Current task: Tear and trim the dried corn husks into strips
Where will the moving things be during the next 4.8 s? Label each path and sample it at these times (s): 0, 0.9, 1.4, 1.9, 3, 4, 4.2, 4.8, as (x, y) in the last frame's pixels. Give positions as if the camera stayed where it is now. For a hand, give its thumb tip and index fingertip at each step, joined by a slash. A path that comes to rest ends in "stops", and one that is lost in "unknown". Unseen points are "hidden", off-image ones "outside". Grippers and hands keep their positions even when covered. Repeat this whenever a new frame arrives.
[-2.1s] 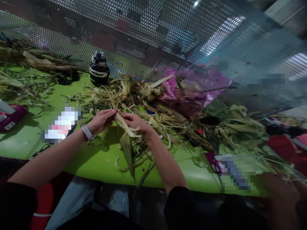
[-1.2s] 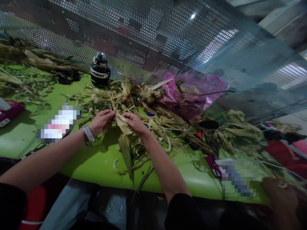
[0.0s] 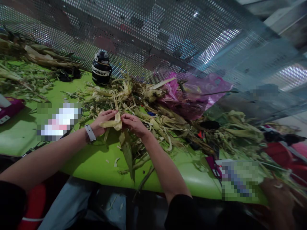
bunch of pale corn husk strips: (118, 121) (124, 119) (125, 123) (121, 120) (115, 122) (118, 119) (119, 118) (119, 116)
left hand: (120, 112)/(117, 115) (122, 115)/(118, 110) (123, 119)/(126, 120) (121, 120)/(125, 119) (120, 111)/(116, 112) (122, 113)/(116, 112) (124, 115)/(121, 115) (123, 113)/(121, 115)
right hand: (121, 120)/(121, 121) (119, 118)/(123, 117) (122, 120)/(124, 119) (121, 118)/(123, 120) (115, 124)/(118, 120) (120, 121)/(116, 117) (125, 116)/(123, 113) (130, 110)/(131, 111)

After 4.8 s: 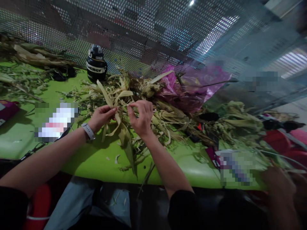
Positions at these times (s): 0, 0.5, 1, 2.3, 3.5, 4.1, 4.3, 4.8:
bunch of pale corn husk strips: (117, 114) (110, 109) (107, 108) (113, 109) (118, 110) (110, 107) (115, 108) (122, 109)
left hand: (120, 110)/(118, 112) (115, 104)/(114, 104) (112, 104)/(114, 103) (119, 110)/(113, 111) (120, 111)/(120, 108) (111, 106)/(109, 103) (114, 109)/(112, 107) (123, 118)/(121, 118)
right hand: (127, 107)/(128, 107) (116, 114)/(120, 121) (114, 116)/(120, 122) (118, 114)/(117, 116) (123, 109)/(127, 109) (114, 118)/(116, 120) (118, 113)/(118, 114) (129, 108)/(127, 108)

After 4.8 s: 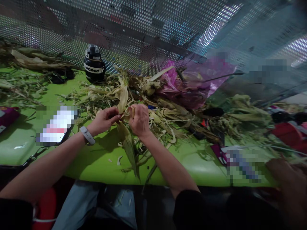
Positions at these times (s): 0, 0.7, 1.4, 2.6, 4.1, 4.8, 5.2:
bunch of pale corn husk strips: (122, 110) (117, 109) (115, 107) (121, 112) (119, 113) (120, 114) (117, 115)
left hand: (123, 119)/(121, 119) (118, 110)/(113, 106) (114, 107)/(111, 104) (120, 113)/(113, 108) (120, 116)/(115, 113) (121, 119)/(116, 114) (121, 121)/(117, 114)
right hand: (129, 109)/(127, 109) (122, 109)/(124, 109) (116, 118)/(116, 118) (125, 106)/(129, 107) (122, 111)/(122, 114) (123, 113)/(121, 114) (120, 115)/(120, 117)

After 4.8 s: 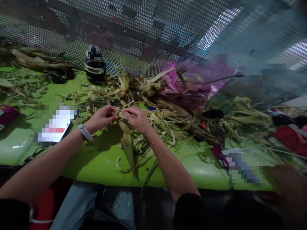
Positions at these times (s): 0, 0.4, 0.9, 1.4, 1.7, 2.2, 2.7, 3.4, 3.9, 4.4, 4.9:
bunch of pale corn husk strips: (120, 114) (117, 116) (117, 115) (120, 123) (124, 129) (126, 124) (121, 117) (117, 114) (116, 112) stops
left hand: (121, 120)/(116, 114) (121, 121)/(117, 114) (121, 124)/(119, 108) (123, 127)/(121, 121) (124, 131)/(117, 134) (130, 132)/(132, 131) (119, 116)/(111, 121) (123, 116)/(115, 117) (117, 108)/(116, 111) (120, 113)/(121, 113) (120, 112)/(123, 110)
right hand: (123, 114)/(121, 114) (120, 115)/(120, 117) (119, 120)/(120, 114) (119, 119)/(119, 120) (119, 119)/(122, 117) (129, 104)/(129, 105) (125, 110)/(128, 115) (121, 115)/(125, 122) (123, 113)/(127, 117) (120, 115)/(121, 116) (122, 114)/(121, 116)

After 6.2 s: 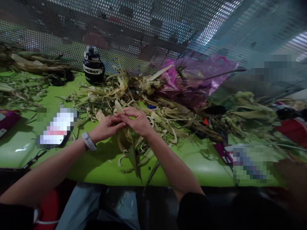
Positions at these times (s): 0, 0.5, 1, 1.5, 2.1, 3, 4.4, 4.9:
bunch of pale corn husk strips: (121, 117) (126, 121) (122, 119) (121, 118) (118, 114) (120, 111) stops
left hand: (127, 125)/(127, 129) (133, 133)/(129, 139) (124, 115)/(121, 119) (124, 115)/(121, 120) (122, 114)/(120, 112) (120, 115)/(117, 110) (122, 116)/(119, 121) (123, 116)/(119, 123)
right hand: (117, 116)/(116, 118) (123, 108)/(119, 116) (124, 117)/(130, 121) (127, 114)/(132, 119) (119, 121)/(123, 121) (120, 115)/(120, 110) (125, 110)/(123, 112) (126, 110)/(123, 110)

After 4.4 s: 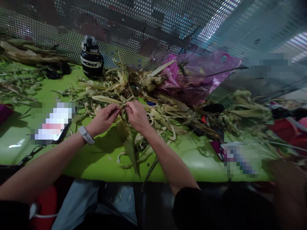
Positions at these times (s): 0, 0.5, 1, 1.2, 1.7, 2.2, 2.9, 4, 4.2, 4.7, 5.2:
bunch of pale corn husk strips: (120, 105) (120, 105) (117, 107) (115, 105) (119, 112) (118, 109) (117, 110) (123, 114) (123, 115) (124, 114) (124, 116)
left hand: (121, 112)/(118, 117) (122, 112)/(118, 119) (118, 107)/(118, 104) (114, 104)/(115, 101) (124, 113)/(121, 117) (121, 109)/(121, 108) (121, 109)/(119, 112) (125, 114)/(124, 118) (128, 118)/(121, 126) (125, 116)/(123, 121) (125, 116)/(119, 110)
right hand: (125, 106)/(122, 108) (125, 106)/(122, 105) (122, 108)/(124, 108) (123, 107)/(122, 104) (123, 108)/(124, 109) (127, 105)/(129, 109) (118, 117)/(121, 119) (124, 105)/(124, 112) (120, 110)/(122, 115) (121, 106)/(123, 112) (124, 115)/(126, 119)

